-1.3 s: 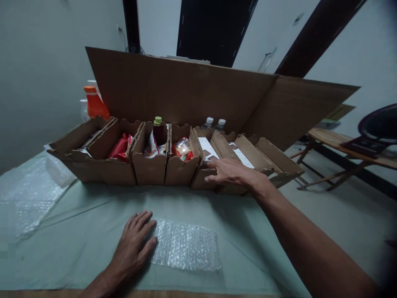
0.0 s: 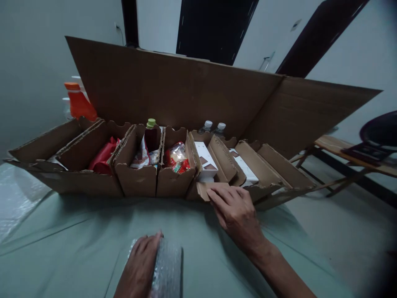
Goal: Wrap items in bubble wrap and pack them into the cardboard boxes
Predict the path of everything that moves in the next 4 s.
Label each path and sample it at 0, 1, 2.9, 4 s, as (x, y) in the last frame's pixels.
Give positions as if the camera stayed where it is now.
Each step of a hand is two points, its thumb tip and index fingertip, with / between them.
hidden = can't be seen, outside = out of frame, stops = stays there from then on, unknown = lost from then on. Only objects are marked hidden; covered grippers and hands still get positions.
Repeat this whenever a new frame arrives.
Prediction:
bubble wrap sheet: (166, 269) (180, 274) (57, 275) outside
cardboard box with rice cracker pack: (176, 168) (176, 168) (176, 168) (240, 274)
cardboard box with white carton: (212, 168) (203, 167) stops
left hand: (155, 269)/(158, 235) (158, 277)/(160, 248) (25, 281)/(34, 275) outside
right hand: (215, 200)/(206, 193) (204, 289)/(197, 270) unknown

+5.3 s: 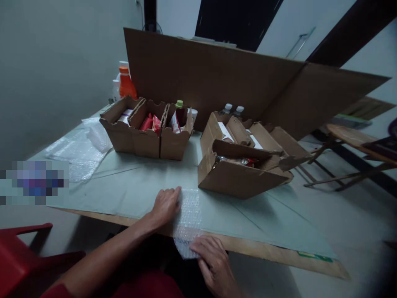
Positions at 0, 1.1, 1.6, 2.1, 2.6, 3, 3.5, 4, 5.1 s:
bubble wrap sheet: (187, 222) (192, 209) (192, 209) (193, 210) (182, 208) (179, 199) (179, 203) (182, 208) (277, 165)
left hand: (174, 203)/(179, 191) (165, 202)/(171, 194) unknown
right hand: (206, 259)/(189, 251) (226, 221)/(221, 214) unknown

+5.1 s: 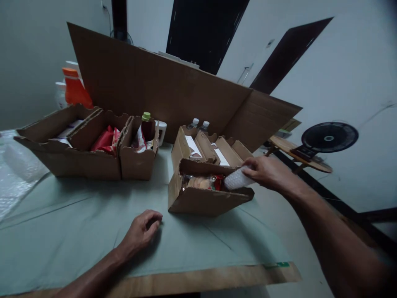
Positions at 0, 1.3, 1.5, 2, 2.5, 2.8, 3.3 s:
bubble wrap sheet: (238, 179) (228, 194) (226, 198) hidden hidden hidden hidden
cardboard box with rice cracker pack: (208, 190) (209, 193) (198, 196) (188, 183) (191, 210) (188, 202) (181, 185)
left hand: (158, 221)/(162, 220) (189, 207)/(175, 177) (166, 206)/(154, 173) (142, 193)/(128, 140) (159, 200)/(159, 172) (156, 196)/(149, 173) (161, 197)/(159, 178)
right hand: (244, 171)/(242, 172) (226, 205)/(223, 194) (222, 209)/(218, 196) (239, 198)/(227, 179) (209, 240)/(211, 222) (205, 240)/(211, 216) (185, 216)/(186, 212)

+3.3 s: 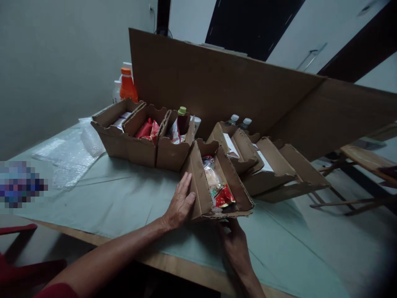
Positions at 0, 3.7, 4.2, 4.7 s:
bubble wrap sheet: (92, 142) (73, 157) outside outside
cardboard box with rice cracker pack: (215, 184) (202, 135) stops
left hand: (194, 191)/(192, 173) (44, 153)/(58, 159) outside outside

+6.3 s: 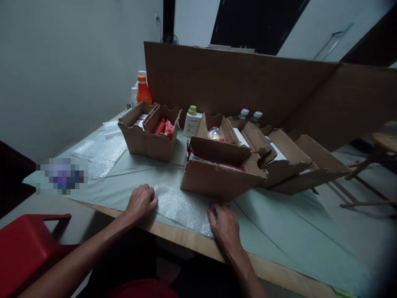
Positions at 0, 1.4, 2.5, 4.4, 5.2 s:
bubble wrap sheet: (184, 209) (165, 193) (163, 202) (223, 153) (215, 158)
left hand: (153, 198)/(151, 200) (155, 205)/(159, 198) (153, 207)/(158, 198) (206, 171)/(214, 168) (188, 176)/(184, 153)
right hand: (210, 208)/(211, 211) (169, 226)/(160, 215) (169, 215)/(165, 205) (229, 155)/(223, 155) (274, 184)/(275, 177)

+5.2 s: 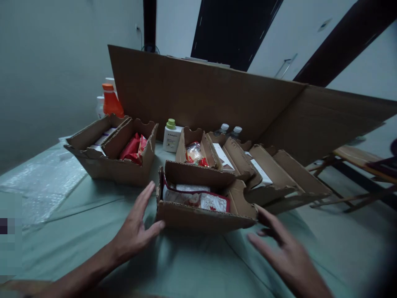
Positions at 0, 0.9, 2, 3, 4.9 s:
bubble wrap sheet: (192, 189) (189, 189) hidden (172, 164) hidden
cardboard box with white and red pouch: (203, 201) (207, 216) (175, 210) (164, 167) (145, 172)
left hand: (158, 218)/(153, 184) (148, 237)/(146, 186) (159, 248)/(145, 210) (143, 193)/(143, 197) outside

